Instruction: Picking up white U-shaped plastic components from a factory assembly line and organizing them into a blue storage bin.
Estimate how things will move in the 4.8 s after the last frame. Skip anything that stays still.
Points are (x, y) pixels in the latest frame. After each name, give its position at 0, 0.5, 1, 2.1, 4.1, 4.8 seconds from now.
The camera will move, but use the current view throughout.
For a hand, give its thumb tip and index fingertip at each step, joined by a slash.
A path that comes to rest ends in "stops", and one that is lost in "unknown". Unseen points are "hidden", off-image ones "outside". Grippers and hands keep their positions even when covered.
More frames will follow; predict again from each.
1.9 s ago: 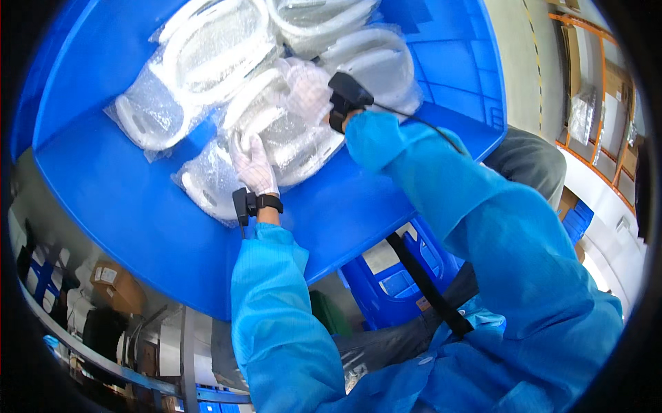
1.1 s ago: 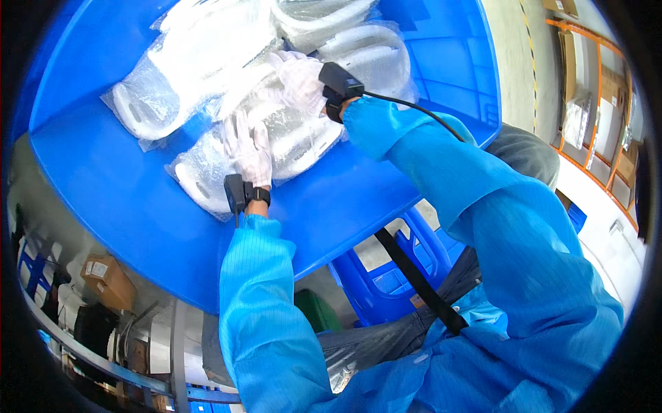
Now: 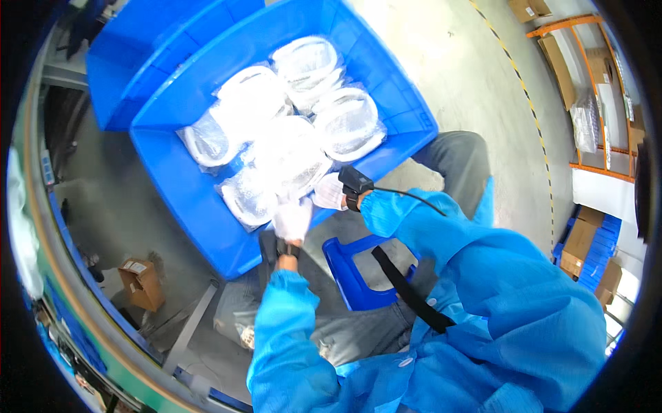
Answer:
bagged white U-shaped component: hidden outside outside outside (302, 259) (246, 200)
left hand: (311, 203)/(297, 192) (371, 323)/(355, 311) outside outside (333, 286)/(347, 286) (254, 307)/(248, 306)
right hand: (327, 195)/(318, 177) (374, 254)/(378, 249) (321, 318)/(324, 313) outside (368, 221)/(350, 218) (274, 202)/(284, 204)

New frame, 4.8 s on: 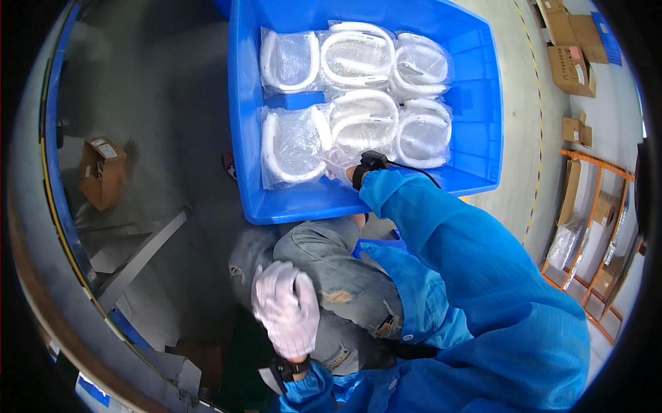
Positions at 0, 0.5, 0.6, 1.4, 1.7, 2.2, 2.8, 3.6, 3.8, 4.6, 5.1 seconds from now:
bagged white U-shaped component: outside outside outside outside outside outside outside (115, 372) (138, 402) outside outside
left hand: (301, 277)/(296, 274) (290, 293)/(287, 289) (289, 293)/(286, 289) (278, 295)/(278, 297) (271, 301)/(268, 301) (291, 317)/(288, 314) outside (144, 402)/(144, 399) outside unknown
right hand: (316, 164)/(323, 170) (316, 172)/(320, 166) (317, 166)/(321, 163) (282, 163)/(274, 133) (279, 163)/(267, 139) (325, 186)/(332, 186) outside outside/(171, 412) outside/(133, 396) outside outside

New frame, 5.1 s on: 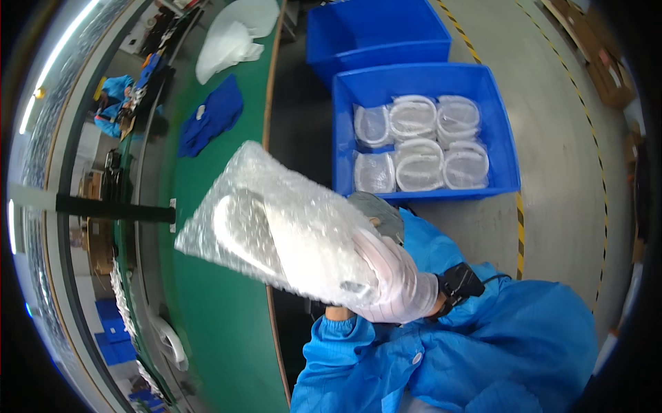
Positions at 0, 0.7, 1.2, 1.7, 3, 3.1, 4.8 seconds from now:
bagged white U-shaped component: (281, 227) (360, 141) (402, 140) (374, 120) stops
bagged white U-shaped component: (169, 342) hidden hidden hidden hidden hidden (183, 296)
left hand: (355, 250)/(337, 234) (380, 190)/(365, 180) (417, 172)/(419, 175) (372, 157)/(373, 157) (368, 169)/(368, 162) (365, 171)/(365, 165) (189, 340)/(188, 331)
right hand: (339, 292)/(355, 237) (386, 187)/(405, 171) (435, 157)/(436, 158) (376, 141)/(382, 140) (377, 159)/(377, 163) (372, 171)/(373, 175) (221, 273)/(223, 269)

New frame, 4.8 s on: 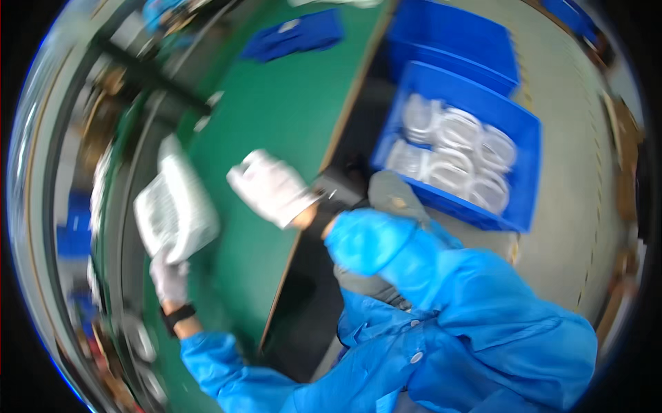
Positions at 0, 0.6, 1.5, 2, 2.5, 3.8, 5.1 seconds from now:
bagged white U-shaped component: (175, 204) (142, 327) hidden hidden hidden hidden hidden
left hand: (164, 255)/(166, 245) (205, 254)/(212, 247) (408, 193)/(405, 176) (410, 228)/(408, 222) (512, 251)/(513, 255) (582, 351)/(578, 349) (584, 348)/(585, 346)
right hand: (244, 190)/(248, 186) (224, 212)/(216, 188) (457, 313)/(463, 314) (411, 342)/(408, 343) (431, 368)/(425, 368) (572, 364)/(573, 361) (584, 353)/(584, 355)

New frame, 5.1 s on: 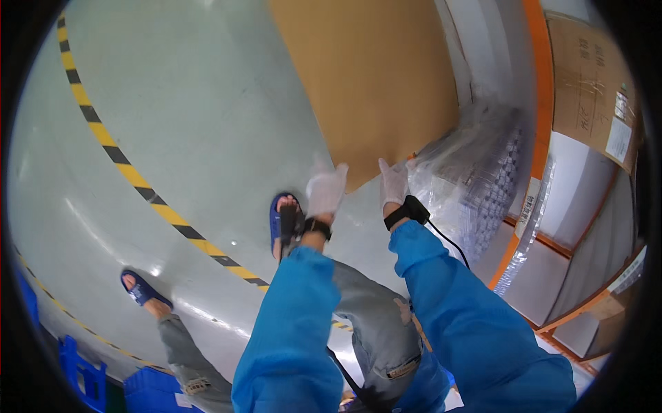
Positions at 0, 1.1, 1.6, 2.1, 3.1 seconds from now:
large flat brown cardboard sheet: (367, 83) (488, 89) (576, 83) (402, 17) hidden
left hand: (330, 182)/(329, 171) (313, 197)/(312, 186) (233, 303)/(231, 290) outside outside
right hand: (372, 167)/(383, 162) (510, 128)/(518, 115) (617, 235)/(620, 216) (278, 302)/(290, 302) (80, 379)/(77, 373)

